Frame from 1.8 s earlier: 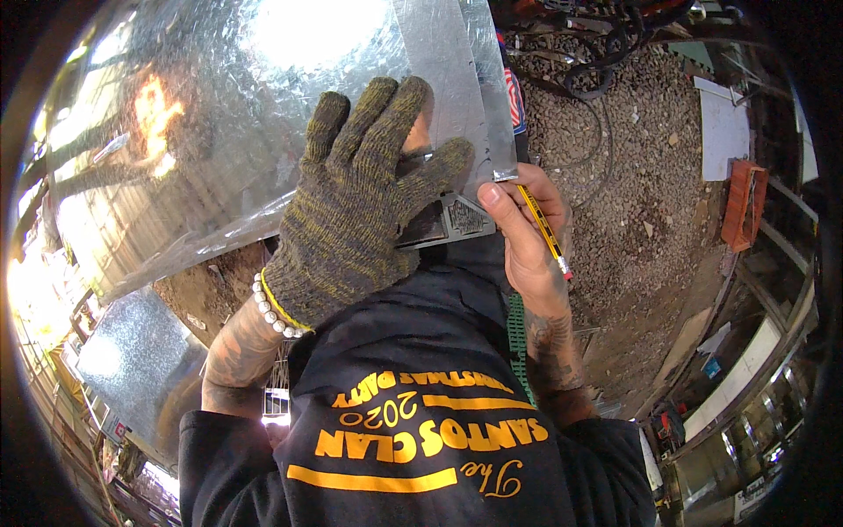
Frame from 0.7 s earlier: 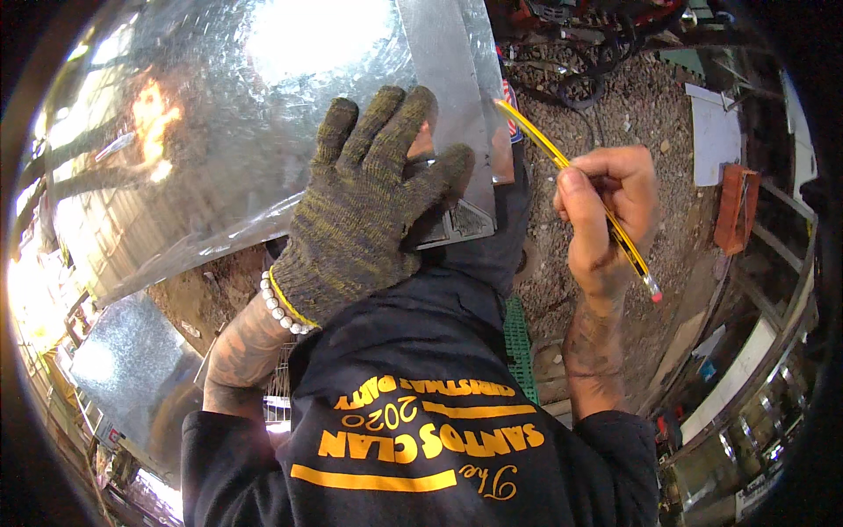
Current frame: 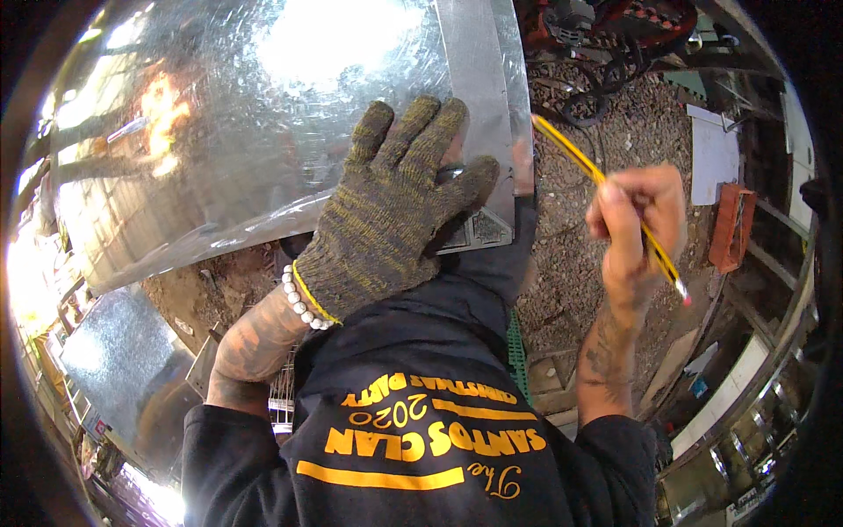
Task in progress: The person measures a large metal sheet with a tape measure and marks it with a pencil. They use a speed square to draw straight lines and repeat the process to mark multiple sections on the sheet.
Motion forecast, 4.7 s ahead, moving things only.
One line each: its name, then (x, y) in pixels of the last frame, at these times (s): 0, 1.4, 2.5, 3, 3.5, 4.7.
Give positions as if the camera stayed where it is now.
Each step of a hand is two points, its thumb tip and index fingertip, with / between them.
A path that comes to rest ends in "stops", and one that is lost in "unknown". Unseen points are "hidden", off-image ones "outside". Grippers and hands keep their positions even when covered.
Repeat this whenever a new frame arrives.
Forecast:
yellow and black pencil: (619, 200) (649, 133) (679, 19) hidden outside (695, 82)
metal try square: (485, 138) (128, 195) (163, 21) (137, 51) stops
yellow and black tape measure: hidden hidden outside outside outside (633, 50)
left hand: (436, 240)/(491, 169) (271, 250)/(229, 197) (221, 83)/(195, 76) (200, 268)/(212, 262) (165, 250)/(191, 211) (347, 140)/(302, 106)
right hand: (605, 186)/(610, 186) (636, 107)/(616, 88) outside unknown

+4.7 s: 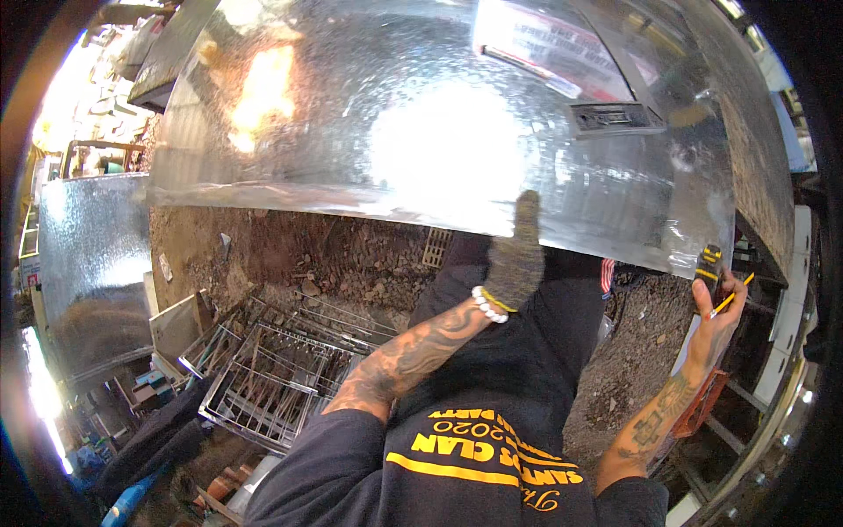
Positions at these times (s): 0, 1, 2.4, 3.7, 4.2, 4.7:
yellow and black pencil: (732, 295) (696, 307) (685, 185) (569, 272) (639, 307) (737, 257)
yellow and black tape measure: (709, 267) (666, 288) (567, 151) (534, 289) (613, 324) (723, 270)
left hand: (522, 233)/(524, 190) (353, 220)/(384, 232) (516, 315)/(492, 312) (509, 270)/(512, 246) (445, 311)/(428, 299) (157, 254)/(149, 241)
right hand: (698, 281)/(722, 287) (648, 303)/(686, 295) (684, 168)/(653, 159) (512, 316)/(558, 282) (590, 370)/(613, 306) (713, 299)/(734, 262)

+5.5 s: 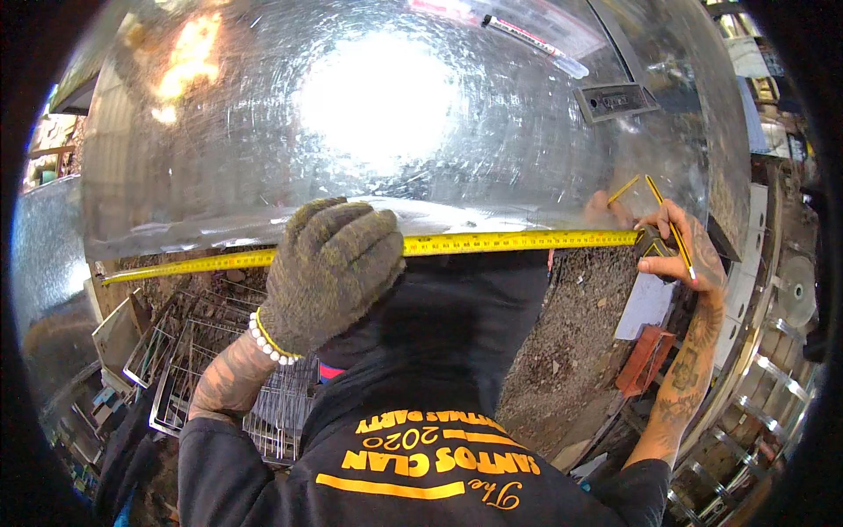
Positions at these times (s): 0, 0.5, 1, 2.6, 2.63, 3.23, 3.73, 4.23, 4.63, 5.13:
yellow and black pencil: (673, 227) (674, 219) (692, 239) (674, 221) (675, 221) (673, 216) (672, 215) (673, 215) (672, 214) (685, 223)
yellow and black tape measure: (652, 244) (647, 236) (642, 231) (631, 205) (631, 206) (630, 197) (631, 198) (631, 198) (631, 198) (625, 201)
left hand: (391, 272)/(396, 248) (374, 257)/(383, 232) (370, 257)/(380, 229) (344, 281)/(352, 250) (344, 281)/(352, 250) (346, 272)/(353, 240) stops
right hand: (642, 270)/(668, 234) (637, 252)/(663, 225) (647, 216)/(683, 210) (625, 207)/(658, 192) (626, 208)/(658, 193) (622, 204)/(656, 189) (625, 202)/(656, 186) (624, 201)/(655, 185) (625, 202)/(655, 186) (698, 231)/(678, 181)

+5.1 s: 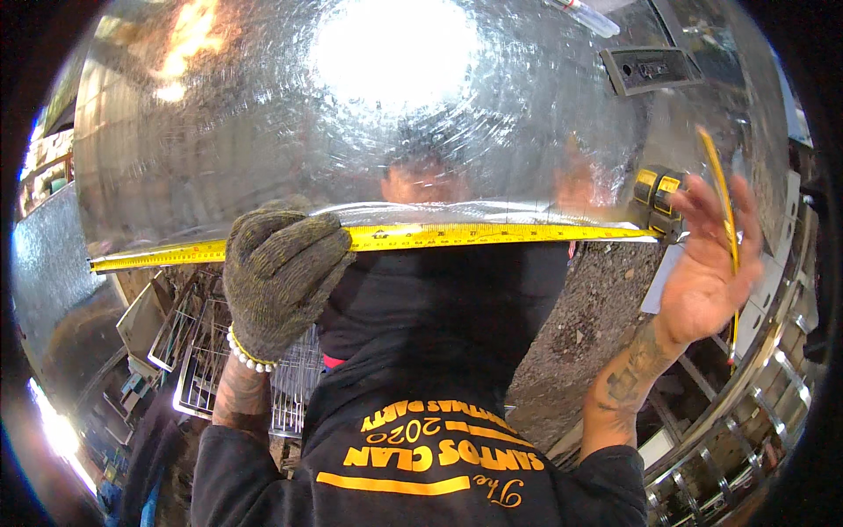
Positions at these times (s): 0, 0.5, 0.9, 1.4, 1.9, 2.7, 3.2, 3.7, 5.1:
yellow and black pencil: (730, 237) (623, 186) (611, 185) (584, 184) (557, 196) (561, 192) (561, 189) (561, 190) (480, 272)
yellow and black tape measure: (661, 198) (680, 211) (673, 212) (671, 211) (656, 206) stops
left hand: (337, 269)/(340, 240) (346, 259)/(349, 232) (351, 261)/(353, 236) (351, 261)/(355, 237) (358, 263)/(362, 243) (362, 262)/(359, 237) (360, 263)/(362, 242) (362, 263)/(361, 241) (323, 258)/(319, 233)
right hand: (743, 254)/(725, 181) (532, 203)/(530, 190) (522, 214)/(520, 206) (487, 214)/(486, 203) (456, 213)/(459, 203) (454, 218)/(455, 214) (450, 216)/(453, 211) (450, 215)/(453, 211) (479, 246)/(467, 231)

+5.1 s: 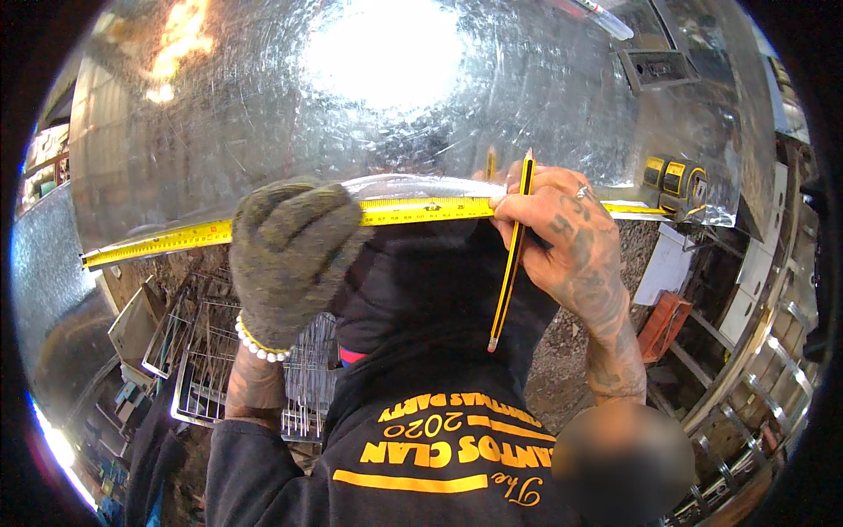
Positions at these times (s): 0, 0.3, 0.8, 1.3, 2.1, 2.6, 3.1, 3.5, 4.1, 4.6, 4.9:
yellow and black pencil: (514, 250) (516, 250) (603, 160) (569, 148) (567, 152) (567, 149) (565, 146) (572, 135) (558, 138) (540, 145) (537, 146)
left hand: (353, 241)/(352, 213) (320, 243)/(312, 212) stops
right hand: (509, 226)/(503, 209) (504, 223)/(507, 204) (495, 164)/(491, 151) (461, 187)/(464, 179) (459, 189)/(462, 181) (456, 186)/(461, 179) (457, 185)/(461, 180) (465, 166)/(466, 164) (441, 174)/(443, 168) (432, 185)/(437, 179) (431, 185)/(436, 179)

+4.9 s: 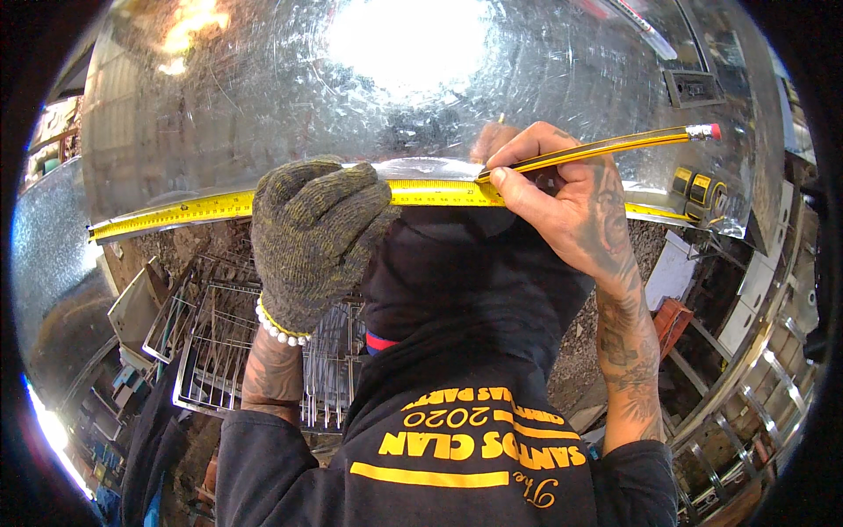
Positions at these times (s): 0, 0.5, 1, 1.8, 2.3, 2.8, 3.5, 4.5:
yellow and black pencil: (599, 148) (598, 143) (605, 134) (580, 147) (579, 146) (579, 143) (728, 183) (720, 248)
yellow and black tape measure: (698, 194) (698, 194) (698, 194) (698, 195) (696, 195) (697, 196) (658, 214) (713, 248)
left hand: (381, 222)/(378, 190) (381, 221)/(378, 190) (381, 222)/(381, 192) (387, 223)/(388, 193) (386, 224)/(386, 193) (387, 225)/(386, 197) (378, 225)/(379, 194) (338, 274)/(325, 248)
right hand: (499, 172)/(500, 168) (499, 171)/(501, 167) (509, 159)/(506, 158) (472, 173)/(472, 167) (471, 173)/(472, 169) (470, 173)/(472, 169) (683, 132)/(662, 115) (692, 215)/(711, 211)

